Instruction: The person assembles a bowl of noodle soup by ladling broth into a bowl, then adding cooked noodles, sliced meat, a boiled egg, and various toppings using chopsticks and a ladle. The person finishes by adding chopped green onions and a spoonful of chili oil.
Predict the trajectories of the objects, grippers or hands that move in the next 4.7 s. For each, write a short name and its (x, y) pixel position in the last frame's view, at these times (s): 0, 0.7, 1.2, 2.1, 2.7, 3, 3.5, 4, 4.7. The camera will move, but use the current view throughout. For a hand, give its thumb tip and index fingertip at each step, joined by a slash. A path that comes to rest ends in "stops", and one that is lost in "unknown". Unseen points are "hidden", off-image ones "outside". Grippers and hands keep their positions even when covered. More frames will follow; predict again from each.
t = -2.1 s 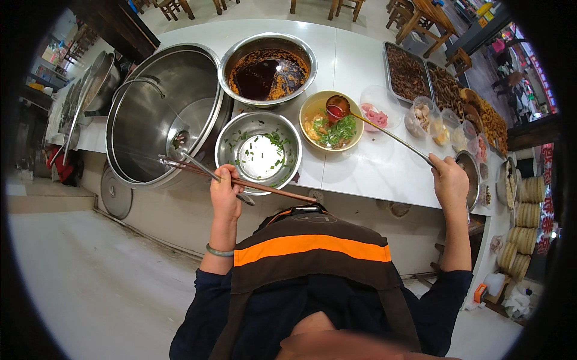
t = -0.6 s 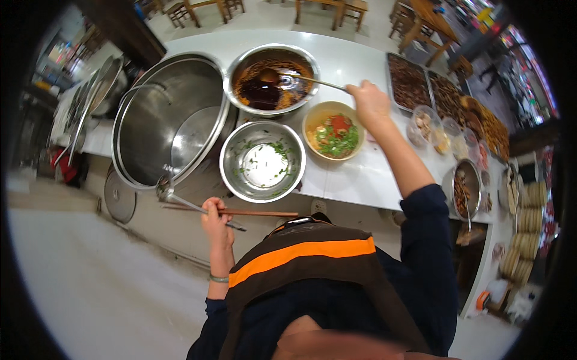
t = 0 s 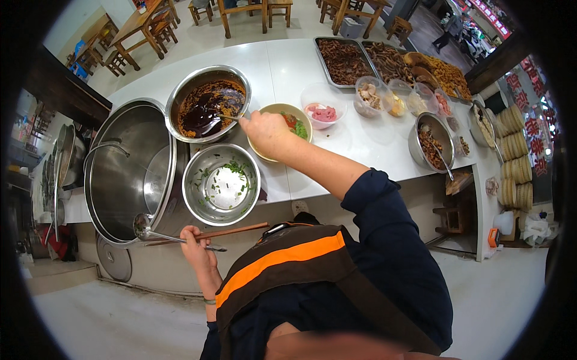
long steel chili oil ladle: (230, 118) (221, 133) stops
steel slotted ladle: (171, 238) (163, 251) (164, 250) (165, 249) (164, 242) (168, 242) (176, 264) (188, 267) (161, 205)
pair of long wooden chopsticks: (209, 235) (198, 244) (198, 246) (198, 245) (194, 237) (196, 235) (202, 249) (211, 248) (205, 198)
yellow bowl of noodle soup: (281, 131) (281, 131) (281, 133) (298, 156) (312, 94) (298, 61) (252, 53) (225, 58) (222, 56)
left hand: (183, 230)/(192, 229) (177, 242)/(184, 239) (178, 242)/(186, 241) (180, 241)/(187, 239) (179, 234)/(185, 233) (179, 235)/(186, 233) (187, 251)/(194, 248) (196, 251)/(204, 248) (179, 199)/(188, 198)
right hand: (258, 132)/(251, 122) (309, 158)/(309, 158) (299, 147)/(296, 155) (330, 166)/(325, 172) (344, 105)/(339, 113) (325, 72)/(321, 80) (271, 60)/(268, 66) (240, 60)/(239, 66) (252, 71)/(247, 68)

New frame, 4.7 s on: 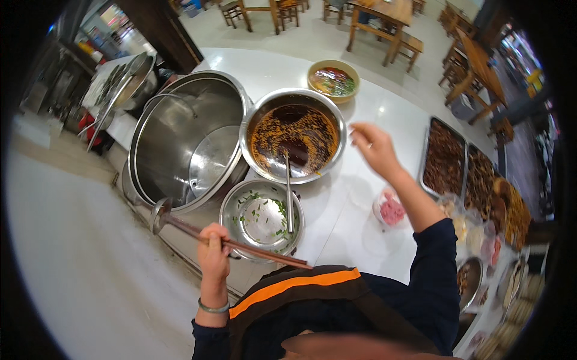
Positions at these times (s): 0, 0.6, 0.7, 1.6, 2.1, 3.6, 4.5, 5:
steel slotted ladle: (191, 229) (366, 277) (391, 290) (255, 202) (270, 243) stops
pair of long wooden chopsticks: (236, 245) (360, 270) (373, 318) (430, 349) (434, 346) (475, 320) (476, 316) (471, 321)
left hand: (211, 232)/(221, 235) (364, 286)/(368, 289) (378, 297)/(382, 297) (249, 211)/(245, 207) (404, 297)/(414, 289) (464, 331)/(461, 333) (461, 334)/(458, 336) (458, 334)/(455, 336)
right hand: (355, 138)/(352, 130) (348, 327)/(342, 318) (362, 338)/(357, 333) outside/(417, 356) (419, 358)/(420, 354) (492, 347)/(491, 347) unknown

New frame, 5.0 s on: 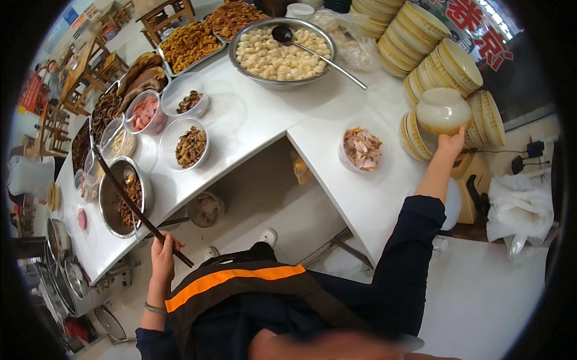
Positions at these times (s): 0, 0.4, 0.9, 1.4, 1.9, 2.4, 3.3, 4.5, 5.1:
pair of long wooden chopsticks: (140, 214) (154, 215) (118, 215) (93, 306) (85, 309) (64, 282) (64, 242) (92, 137) (95, 129)
empty yellow bowl: (444, 112) (444, 112) (309, 105) (76, 274) (86, 247) (93, 235) (77, 241) (97, 234) (94, 235)
left hand: (169, 235)/(171, 239) (175, 237)/(178, 239) (148, 256)/(151, 258) (105, 305)/(110, 305) (94, 305)/(97, 304) (72, 277)/(75, 277) (82, 254)/(84, 247) (95, 250)/(97, 246) (94, 251)/(97, 247)
right hand: (464, 123)/(460, 116) (458, 110)/(454, 108) (356, 124)/(353, 109) (87, 273)/(90, 267) (103, 259)/(102, 256) (109, 251)/(108, 249) (60, 246)/(61, 243) (86, 118)/(90, 121) (86, 107)/(90, 108)

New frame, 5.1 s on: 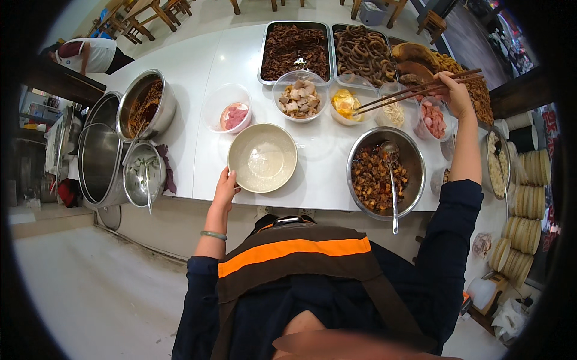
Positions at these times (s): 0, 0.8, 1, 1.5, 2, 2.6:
pair of long wooden chopsticks: (417, 91) (420, 82) (417, 78) (268, 103) (255, 128) (248, 122)
left hand: (234, 171)/(234, 166) (223, 157)/(224, 157) (214, 131)/(218, 135) (226, 124)/(232, 123) (231, 124)/(235, 120) (225, 132)/(230, 127)
right hand: (439, 73)/(435, 75) (440, 69)/(435, 69) (454, 77)/(446, 76) (273, 95)/(272, 97) (260, 122)/(261, 123) (252, 114)/(252, 114)

